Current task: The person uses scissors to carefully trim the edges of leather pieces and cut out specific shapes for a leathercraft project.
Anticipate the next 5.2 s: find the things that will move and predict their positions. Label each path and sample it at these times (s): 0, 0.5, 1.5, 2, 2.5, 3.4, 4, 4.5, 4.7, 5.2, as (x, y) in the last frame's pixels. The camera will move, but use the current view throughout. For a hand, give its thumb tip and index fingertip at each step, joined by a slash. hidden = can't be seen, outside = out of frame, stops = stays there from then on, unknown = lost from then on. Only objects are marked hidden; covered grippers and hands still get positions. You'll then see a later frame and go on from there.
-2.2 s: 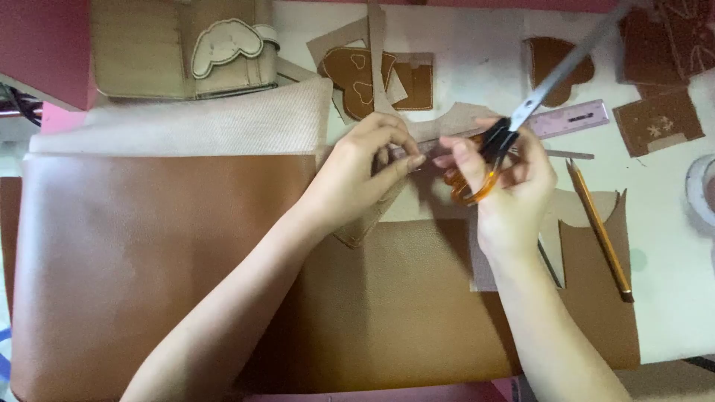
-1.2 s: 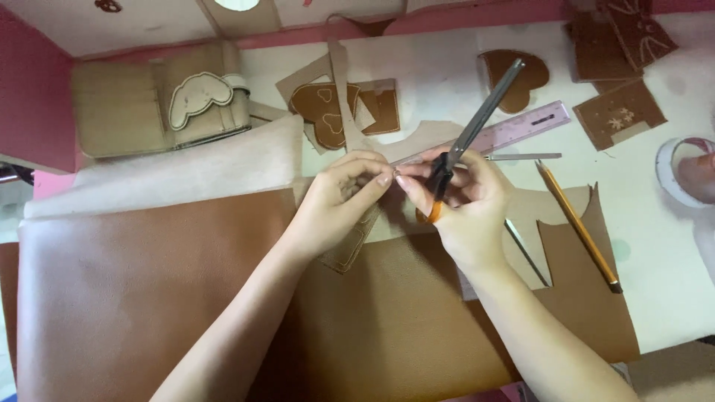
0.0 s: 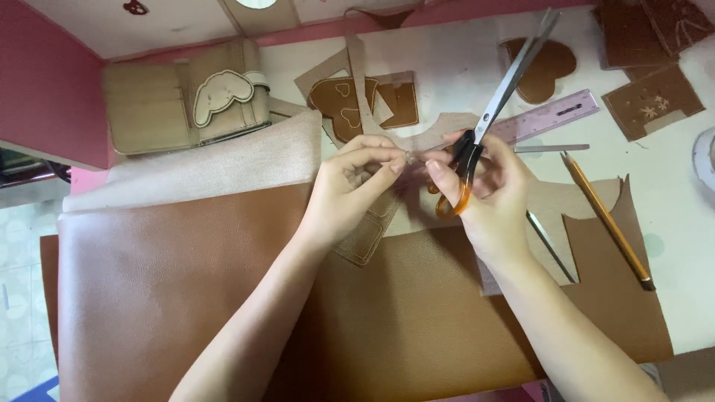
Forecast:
scissors with orange and black handles: (484, 123) (474, 127) (481, 133) (479, 131) (463, 140) (436, 145) (423, 179) (426, 179) (425, 178) (421, 179)
tiny leather piece: (410, 159) (407, 159) (417, 164) (414, 164) (411, 172) (370, 128) (366, 136) (370, 140) (370, 142) (366, 145)
left hand: (400, 165)/(406, 154) (401, 164)/(403, 153) (408, 172)/(413, 160) (404, 165)/(404, 164) (401, 167)/(405, 174) (353, 138)/(365, 135) (353, 141)/(361, 140) (357, 145)/(364, 145) (356, 145)/(365, 144) (355, 147)/(357, 154)
right hand: (428, 164)/(450, 140) (415, 173)/(440, 140) (422, 174)/(447, 143) (423, 177)/(448, 148) (419, 185)/(441, 151) (436, 174)/(416, 164) (421, 216)/(415, 201) (426, 214)/(422, 202) (423, 211)/(419, 199) (415, 217)/(419, 206)

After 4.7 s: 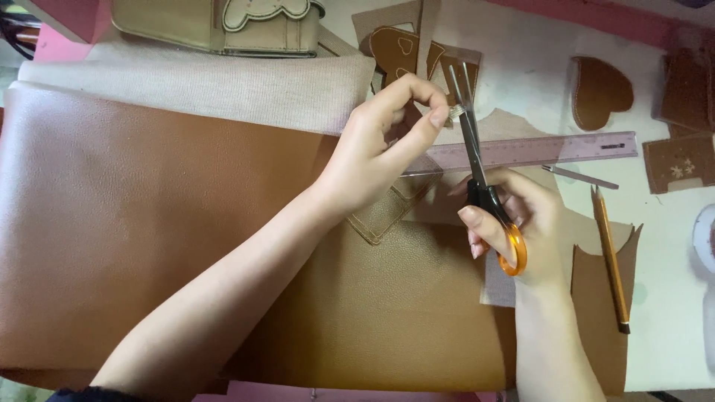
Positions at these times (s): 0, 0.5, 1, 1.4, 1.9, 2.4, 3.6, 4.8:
scissors with orange and black handles: (476, 171) (476, 171) (476, 171) (476, 171) (473, 174) (473, 177) (536, 161) (587, 156)
tiny leather piece: (455, 113) (454, 115) (454, 113) (452, 113) (452, 120) (451, 124) (470, 138) (484, 171)
left hand: (438, 112)/(446, 113) (441, 114)/(438, 123) (439, 113)/(439, 121) (438, 103)/(439, 120) (444, 121)/(438, 132) (444, 122)/(437, 132) (459, 138)/(464, 139) (472, 174)/(468, 174)
right hand: (463, 205)/(459, 191) (459, 210)/(460, 199) (459, 208)/(461, 202) (458, 208)/(463, 202) (460, 211)/(462, 206) (462, 211)/(462, 210) (474, 189)/(483, 180) (494, 177)/(531, 157)

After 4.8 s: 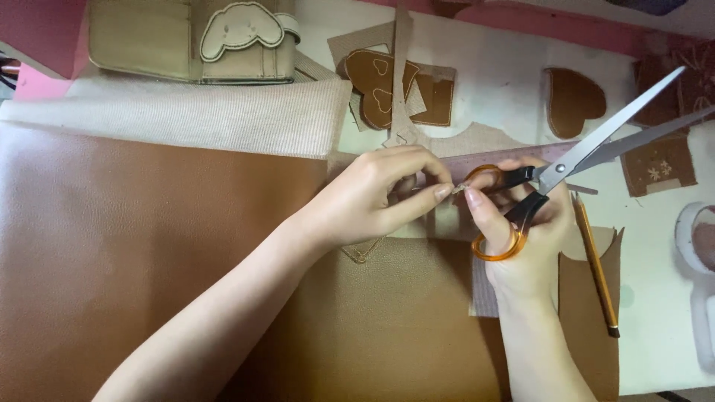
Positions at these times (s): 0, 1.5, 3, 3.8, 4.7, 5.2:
scissors with orange and black handles: (557, 170) (555, 165) (553, 164) (458, 178) (444, 198) (446, 196)
tiny leather piece: (459, 188) (457, 186) (457, 187) (422, 132) (428, 143) (431, 145)
left hand: (446, 193)/(443, 192) (444, 193)/(441, 196) (449, 195)/(444, 194) (411, 131)/(415, 135) (418, 145)/(410, 156) (422, 149)/(410, 160)
right hand: (471, 192)/(505, 171) (468, 191)/(502, 170) (466, 191)/(501, 167) (444, 243)/(427, 187) (421, 229)/(427, 230) (425, 227)/(429, 228)

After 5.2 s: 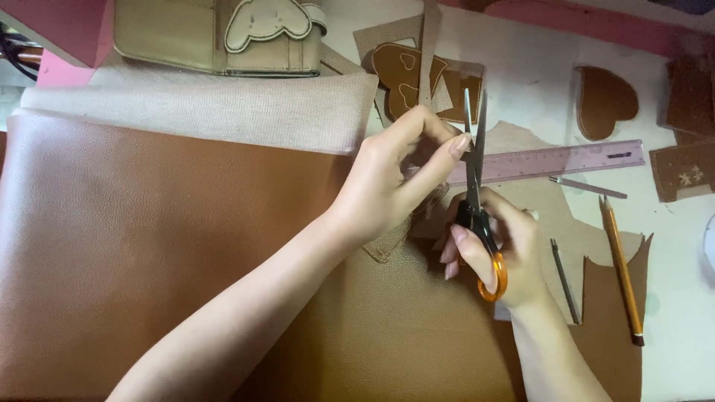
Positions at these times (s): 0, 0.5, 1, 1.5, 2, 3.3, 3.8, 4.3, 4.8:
left hand: (460, 148)/(445, 158) (459, 146)/(444, 159) (459, 145)/(447, 158) (458, 150)/(457, 157) (452, 138)/(458, 140) (465, 156)/(464, 162) (458, 147)/(459, 156) stops

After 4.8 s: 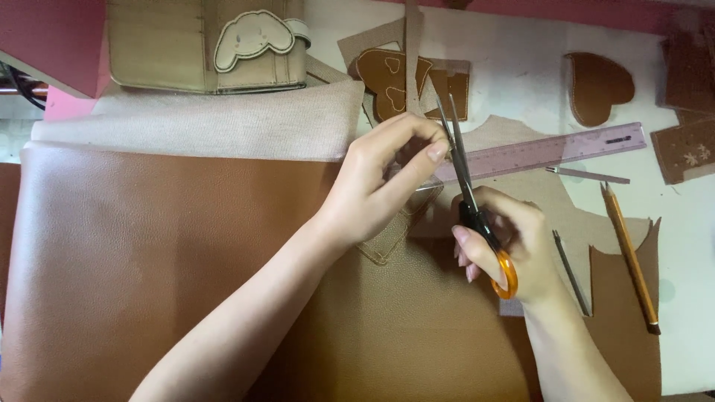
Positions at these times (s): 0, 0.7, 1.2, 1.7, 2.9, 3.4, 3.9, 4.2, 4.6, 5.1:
tiny leather piece: (449, 151) (449, 150) (450, 151) (451, 151) (447, 158) (438, 156) (438, 156) (438, 155) (436, 153) (434, 150)
left hand: (441, 149)/(441, 155) (441, 150)/(441, 152) (442, 149)/(443, 154) (443, 150)/(445, 152) (438, 151)/(436, 162) (426, 151)/(425, 161) (429, 150)/(428, 161) (431, 151)/(426, 161) (429, 148)/(426, 160) (424, 145)/(423, 158)
right hand: (453, 230)/(459, 230) (456, 230)/(461, 231) (460, 232)/(461, 234) (460, 231)/(463, 235) (452, 231)/(459, 236) (451, 235)/(453, 244) stops

